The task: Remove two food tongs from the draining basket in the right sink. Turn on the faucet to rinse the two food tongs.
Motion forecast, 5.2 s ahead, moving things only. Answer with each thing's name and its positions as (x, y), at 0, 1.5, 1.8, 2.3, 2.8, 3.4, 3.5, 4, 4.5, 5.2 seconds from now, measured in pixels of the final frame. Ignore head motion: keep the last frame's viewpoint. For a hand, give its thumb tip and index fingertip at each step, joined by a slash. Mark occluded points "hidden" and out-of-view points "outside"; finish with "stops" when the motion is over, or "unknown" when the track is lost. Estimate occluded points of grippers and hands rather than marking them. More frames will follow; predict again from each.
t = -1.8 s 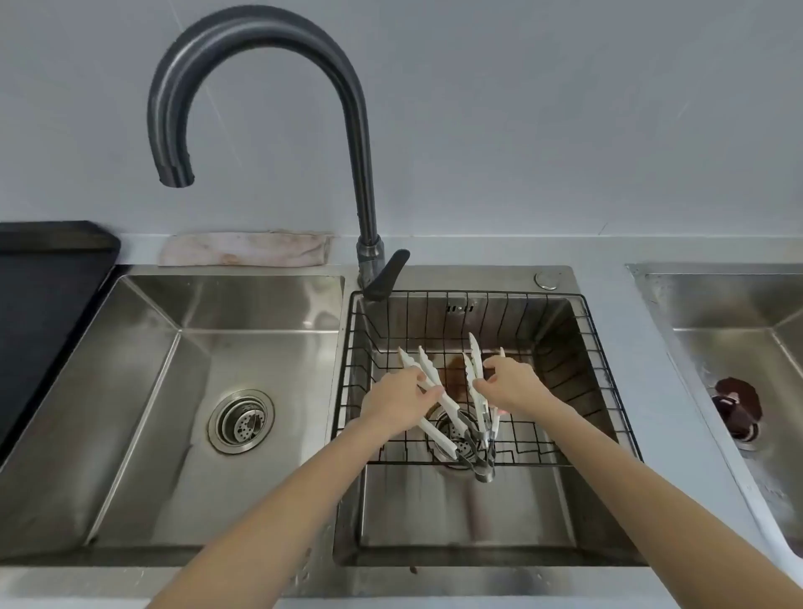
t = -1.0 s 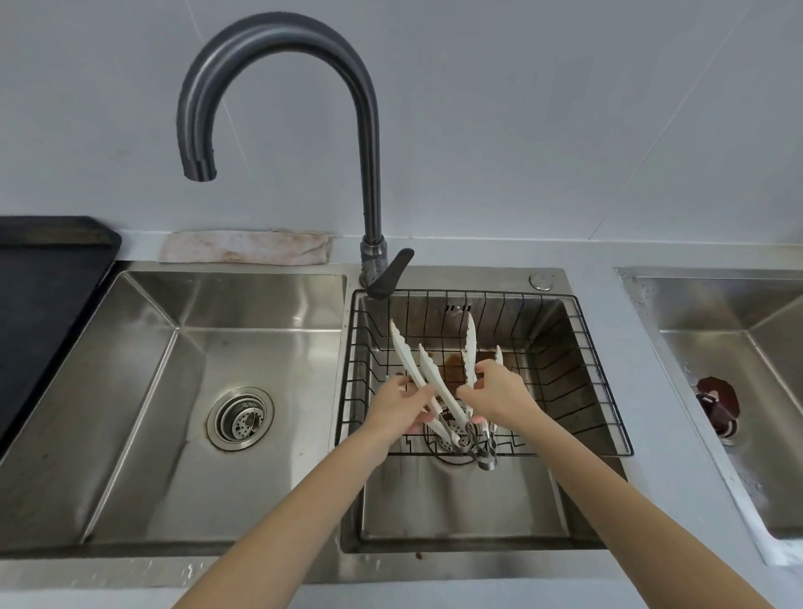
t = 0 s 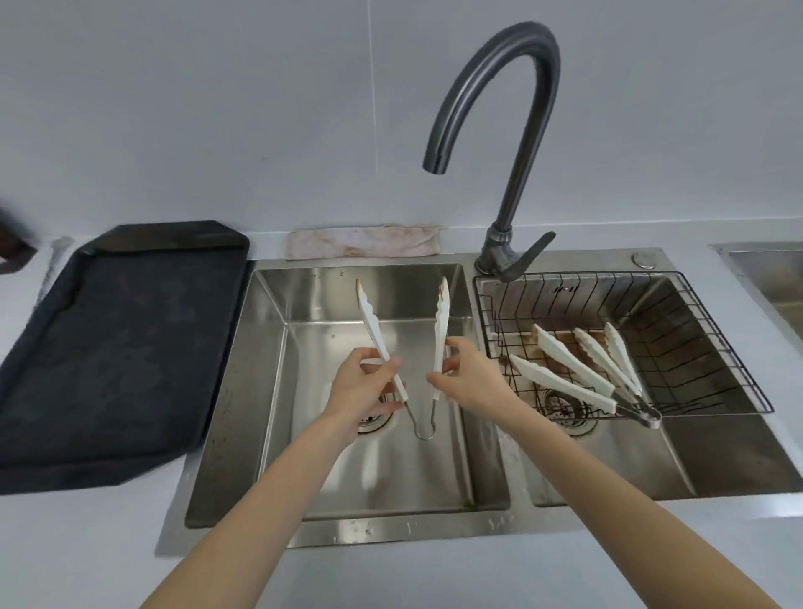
white food tongs: (412, 355) (370, 301) (371, 302) (371, 316) (361, 342) (375, 358) (372, 358) (376, 346) (392, 352) (397, 335)
left hand: (399, 356)/(390, 354) (354, 306)/(355, 303) (356, 307)/(353, 302) (356, 325)/(351, 312) (349, 343)/(341, 324) (356, 361)/(355, 347) (352, 362)/(357, 355) (362, 365)/(378, 370) (370, 328)/(379, 334) (393, 340)/(400, 335)
right hand: (426, 371)/(440, 337) (544, 242)/(535, 248) (541, 244)/(537, 250) (424, 291)/(411, 296) (397, 317)/(382, 316) (409, 302)/(407, 303) (400, 295)/(403, 296) (401, 284)/(388, 278) (432, 318)/(420, 332) (403, 295)/(395, 304)

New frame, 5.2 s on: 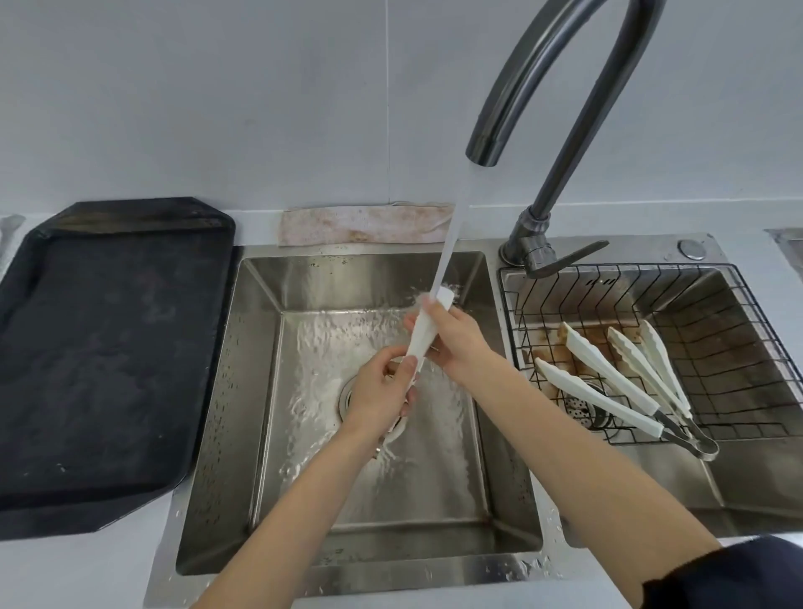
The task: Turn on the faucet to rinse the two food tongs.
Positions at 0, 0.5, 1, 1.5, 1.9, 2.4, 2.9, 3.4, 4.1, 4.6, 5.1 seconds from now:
white food tongs: (417, 352) (389, 355) (424, 333) (454, 318) (449, 319) (450, 368) (386, 349) (430, 341) (412, 383) (407, 406) (405, 408)
left hand: (411, 356)/(418, 348) (375, 353)/(380, 341) (396, 335)/(419, 345) (441, 345)/(449, 326) (432, 316)/(439, 314) (429, 343)/(433, 357) (366, 320)/(370, 350) (445, 318)/(439, 282) (378, 354)/(376, 360) (383, 382)/(390, 383) (377, 387)/(391, 386)
right hand: (422, 298)/(412, 308) (455, 288)/(440, 289) (448, 295)/(456, 292) (460, 292)/(461, 281) (463, 306)/(465, 284) (474, 318)/(462, 330) (418, 272)/(404, 269) (456, 321)/(445, 309) (430, 356)/(437, 332) (424, 385)/(423, 378) (433, 378)/(435, 375)

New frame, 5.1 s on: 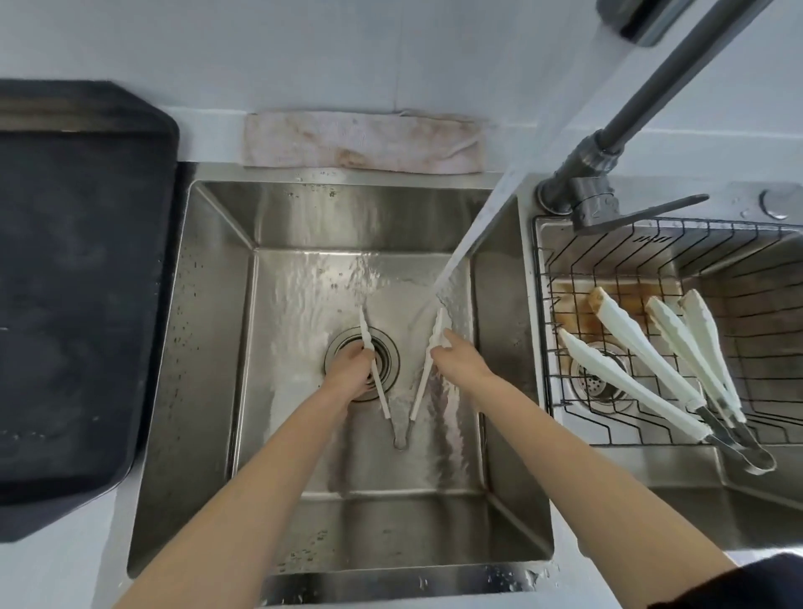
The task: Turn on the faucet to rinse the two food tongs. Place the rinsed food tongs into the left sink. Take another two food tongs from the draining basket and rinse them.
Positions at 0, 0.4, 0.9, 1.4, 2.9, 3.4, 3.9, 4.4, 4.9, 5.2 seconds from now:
white food tongs: (669, 379) (669, 379) (669, 379) (681, 388) (524, 384) (411, 383) (398, 359) (378, 328) (413, 321) (399, 340)
left hand: (370, 354)/(388, 353) (400, 340)/(394, 312) (589, 348)/(566, 299) (677, 370)/(636, 348) (509, 406)/(461, 331) (383, 407)/(358, 341) (366, 373)/(332, 320) (359, 334)/(356, 300) (420, 349)/(419, 312) (371, 335)/(384, 322)
right hand: (438, 345)/(438, 338) (458, 332)/(462, 297) (648, 344)/(634, 296) (731, 355)/(709, 326) (577, 350)/(571, 316) (454, 309)/(443, 306) (435, 274)/(425, 282) (423, 289)/(412, 280) (464, 251)/(426, 268) (425, 285)/(434, 249)

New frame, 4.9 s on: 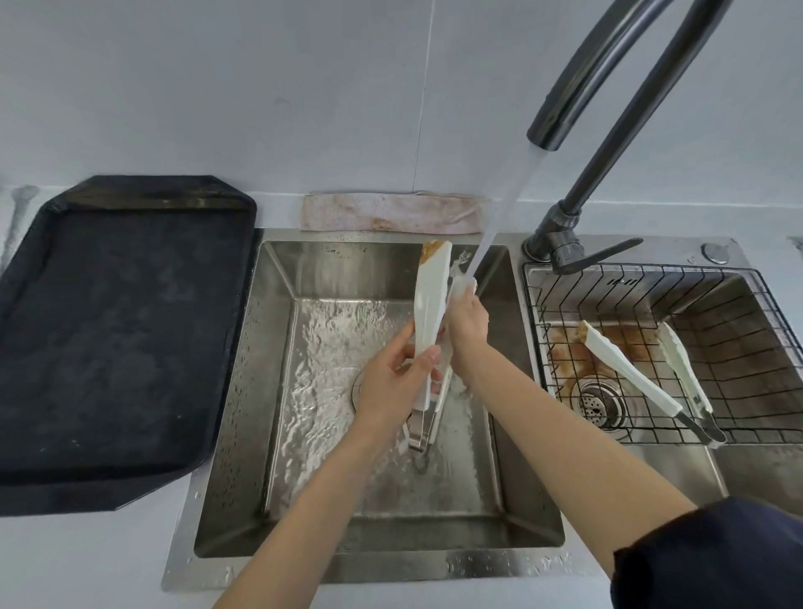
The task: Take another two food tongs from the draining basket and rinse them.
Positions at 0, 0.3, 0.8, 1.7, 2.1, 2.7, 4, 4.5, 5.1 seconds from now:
white food tongs: (433, 333) (422, 352) (414, 357) (433, 345) (426, 382) (453, 343) (443, 335) (433, 360) (418, 422)
left hand: (441, 345)/(440, 312) (402, 341)/(412, 331) (394, 359)/(413, 361) (444, 348)/(446, 339) (411, 354)/(423, 366) (427, 337)/(452, 348) (420, 335)/(423, 322) (402, 353)/(397, 339) (396, 410)/(383, 391)
right hand: (469, 283)/(440, 299) (441, 310)/(446, 285) (445, 282)/(437, 274) (439, 290)/(424, 309) (461, 295)/(447, 302) (508, 276)/(518, 270) (451, 232)/(445, 218) (457, 322)/(460, 326) (451, 387)/(455, 385)

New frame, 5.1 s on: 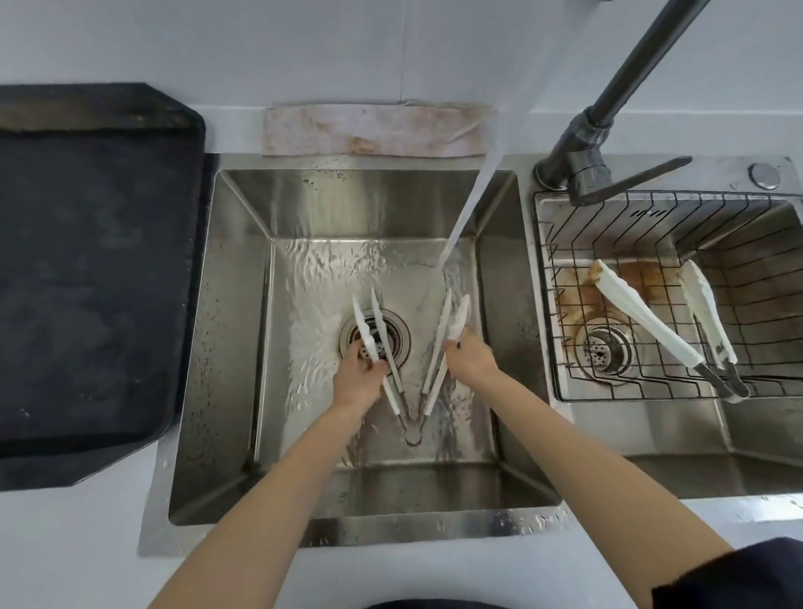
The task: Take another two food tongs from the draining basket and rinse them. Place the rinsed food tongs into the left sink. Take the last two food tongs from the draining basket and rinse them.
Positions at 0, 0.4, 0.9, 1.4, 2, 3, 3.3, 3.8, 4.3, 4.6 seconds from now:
white food tongs: (681, 324) (681, 324) (681, 324) (681, 324) (681, 324) (675, 327) (684, 313) (599, 330) (437, 354) (409, 345)
left hand: (385, 363)/(372, 341) (387, 369)/(371, 355) (385, 363)/(377, 352) (391, 327)/(386, 312) (580, 292)/(566, 262) (681, 327)/(644, 309) (690, 314)/(660, 274) (572, 337)/(522, 276) (414, 367)/(374, 301) (383, 359)/(359, 305)
right hand: (446, 337)/(450, 334) (450, 348)/(457, 346) (443, 341)/(456, 333) (441, 322)/(459, 288) (647, 294)/(645, 249) (710, 317)/(706, 287) (713, 308)/(719, 268) (633, 320)/(655, 253) (483, 295)/(474, 288) (451, 267)/(438, 265)

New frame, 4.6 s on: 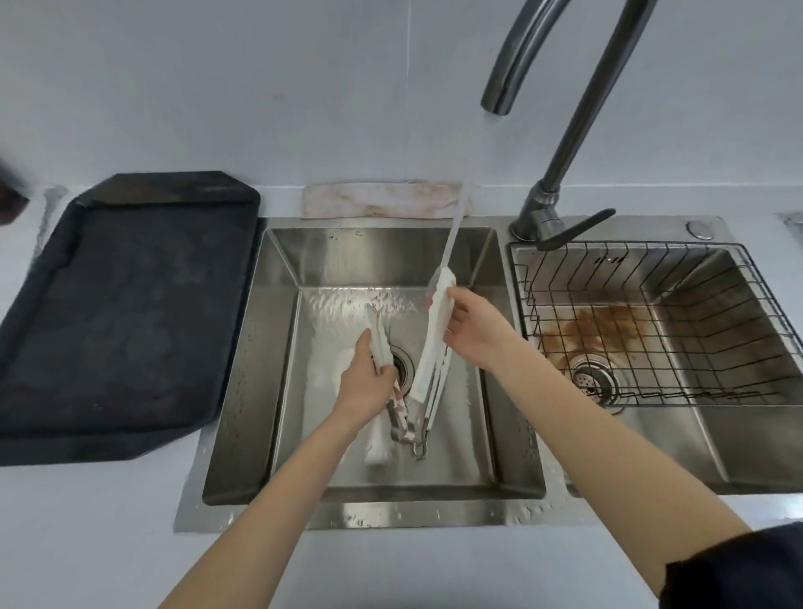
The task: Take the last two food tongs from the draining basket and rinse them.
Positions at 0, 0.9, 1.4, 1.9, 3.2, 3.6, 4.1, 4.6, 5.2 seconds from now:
white food tongs: (409, 354) (399, 310) (413, 321) (425, 312) (434, 304) (390, 307) (390, 294) (395, 330) (414, 401)
left hand: (387, 363)/(369, 323) (380, 313)/(358, 273) (406, 313)/(395, 272) (423, 328)/(418, 287) (414, 300)/(429, 314) (360, 297)/(364, 292) (368, 294)/(358, 275) (371, 329)/(363, 316) (388, 398)/(380, 394)
right hand: (442, 291)/(432, 292) (440, 273)/(428, 270) (453, 286)/(472, 287) (432, 269)/(425, 273) (417, 268)/(406, 280) (465, 265)/(437, 269) (437, 260)/(427, 258) (424, 333)/(430, 312) (443, 381)/(454, 363)

